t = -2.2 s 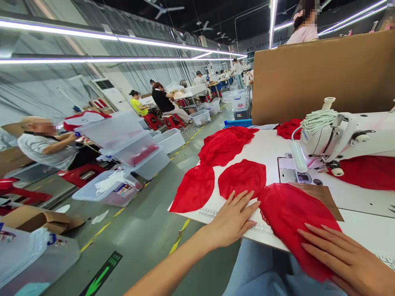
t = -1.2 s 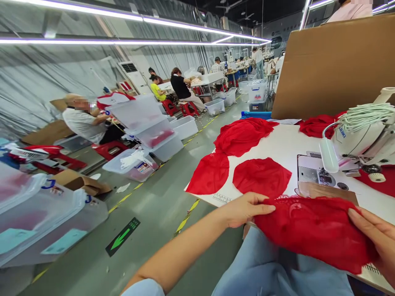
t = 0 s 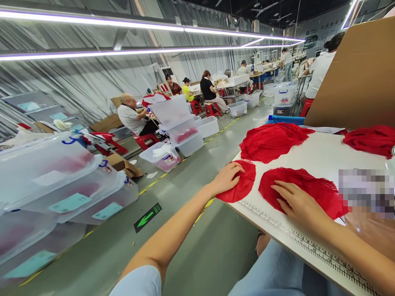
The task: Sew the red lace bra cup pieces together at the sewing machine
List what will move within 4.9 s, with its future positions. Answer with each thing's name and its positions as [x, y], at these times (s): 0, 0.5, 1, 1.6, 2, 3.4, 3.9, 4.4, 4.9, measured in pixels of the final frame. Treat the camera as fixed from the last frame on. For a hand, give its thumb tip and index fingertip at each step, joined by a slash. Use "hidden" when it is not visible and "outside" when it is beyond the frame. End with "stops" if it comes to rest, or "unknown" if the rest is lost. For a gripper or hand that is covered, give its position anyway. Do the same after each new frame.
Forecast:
stack of red fabric cup pieces: [299, 191] [303, 183] stops
red lace bra cup piece: hidden hidden hidden hidden hidden [293, 189] [341, 282] [339, 258] [340, 265]
left hand: [237, 177]/[245, 175] [257, 171]/[260, 175] [275, 169]/[274, 170] [269, 165]/[271, 165] [271, 165]/[276, 161] [271, 161]/[281, 159] [349, 250]/[319, 245] [355, 223]/[329, 227] [368, 236]/[342, 244]
right hand: [279, 196]/[268, 188] [281, 194]/[274, 190] [289, 188]/[284, 190] [291, 189]/[278, 186] [288, 188]/[280, 180] [326, 202]/[299, 190] [352, 263]/[331, 256] [377, 246]/[348, 223] [382, 256]/[345, 230]

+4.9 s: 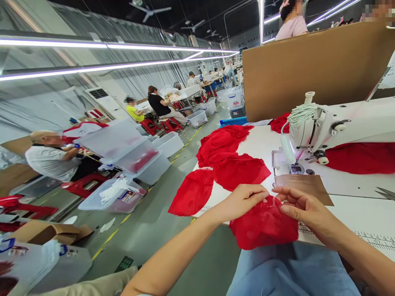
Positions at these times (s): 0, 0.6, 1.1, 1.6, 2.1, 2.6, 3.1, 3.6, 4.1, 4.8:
red lace bra cup piece: [265, 222] [277, 219] [278, 191] [275, 188] [271, 193] [278, 190] [276, 186] [275, 186] [274, 185] [274, 182]
left hand: [272, 194]/[266, 206] [277, 183]/[270, 188] [278, 169]/[282, 173] [277, 171]/[275, 168] [282, 172]/[276, 175] [279, 171]/[284, 173] [280, 173]/[284, 174] [281, 173]/[283, 174] [278, 173]/[288, 173] [281, 171]/[291, 167]
right hand: [281, 203]/[272, 195] [303, 196]/[305, 203] [315, 184]/[309, 188] [306, 180]/[301, 184] [290, 186]/[292, 198] [309, 184]/[302, 186] [307, 190]/[290, 186] [306, 189]/[290, 186] [307, 189]/[292, 185] [306, 189]/[293, 186]

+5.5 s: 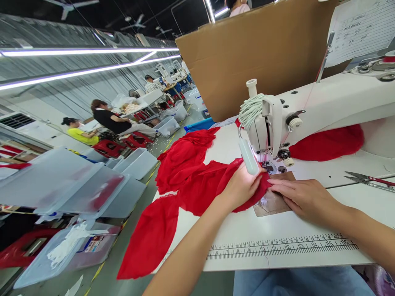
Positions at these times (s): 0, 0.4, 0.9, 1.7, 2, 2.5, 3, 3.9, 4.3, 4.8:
red lace bra cup piece: [245, 187] [241, 182] [239, 181] [240, 179] [239, 179] [239, 177] stops
left hand: [259, 174]/[265, 173] [262, 183]/[263, 186] [261, 181]/[262, 188] [262, 185]/[270, 184] [265, 186]/[268, 188] [260, 187]/[267, 185] [260, 189]/[269, 186] [251, 185]/[257, 188] [254, 178]/[256, 185] [258, 185]/[259, 189]
right hand: [284, 189]/[270, 188] [293, 186]/[282, 193] [288, 189]/[278, 194] [293, 199]/[283, 206] [294, 201]/[285, 209] [294, 199]/[284, 207] [298, 192]/[279, 193] [297, 194]/[279, 197] [297, 195]/[280, 199] [297, 196]/[275, 195]

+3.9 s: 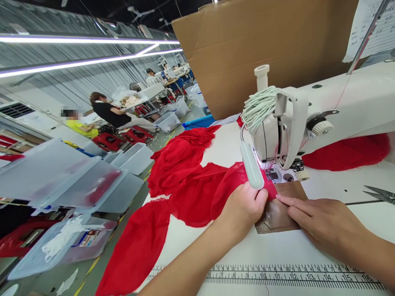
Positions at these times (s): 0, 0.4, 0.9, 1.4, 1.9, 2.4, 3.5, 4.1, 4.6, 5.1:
left hand: [253, 194]/[260, 198] [257, 187]/[259, 195] [262, 196]/[262, 199] [279, 216]/[274, 190] [280, 219]/[273, 190] [278, 217]/[274, 190] [273, 213]/[273, 191] [257, 193]/[263, 195] [264, 190]/[262, 194] [262, 190]/[261, 199]

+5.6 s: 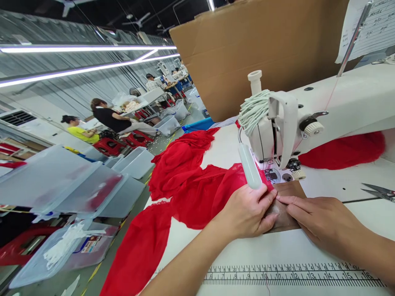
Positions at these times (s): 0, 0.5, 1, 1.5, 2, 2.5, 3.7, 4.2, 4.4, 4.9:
left hand: [278, 215]/[275, 191] [274, 212]/[274, 191] [274, 210]/[274, 190] [276, 211]/[271, 188] [277, 212]/[270, 192] [275, 209]/[270, 189] [274, 208]/[266, 183] [273, 205]/[266, 183] [273, 204]/[266, 183] [265, 199]/[263, 181]
right hand: [306, 209]/[283, 209] [302, 207]/[280, 206] [301, 207]/[278, 205] [302, 204]/[279, 203] [301, 204]/[277, 199] [299, 202]/[277, 200] [297, 201]/[275, 195] [295, 201]/[274, 196] [296, 200]/[277, 198] [296, 200]/[278, 200]

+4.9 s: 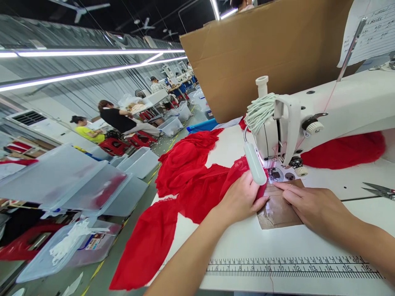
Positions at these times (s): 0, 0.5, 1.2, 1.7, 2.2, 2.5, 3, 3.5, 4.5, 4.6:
red-handled thread snips: [383, 192] [383, 192] [383, 192] [383, 192] [383, 192] [383, 192] [383, 192] [392, 194] [282, 180] [279, 179]
left hand: [268, 196]/[266, 180] [249, 186]/[257, 185] [257, 177]/[261, 179] [257, 179]/[262, 181] [256, 181]/[258, 182] [257, 183]/[259, 185] [266, 188]/[267, 192] [257, 178]/[255, 184] [256, 180]/[253, 190] [259, 182]/[256, 192]
right hand: [298, 197]/[281, 198] [295, 196]/[283, 201] [293, 197]/[285, 201] [276, 184]/[274, 183] [271, 180]/[270, 186] [273, 186]/[274, 192] [281, 195]/[282, 201] [382, 197]/[380, 196] [276, 183]/[271, 186] [274, 181]/[270, 186]

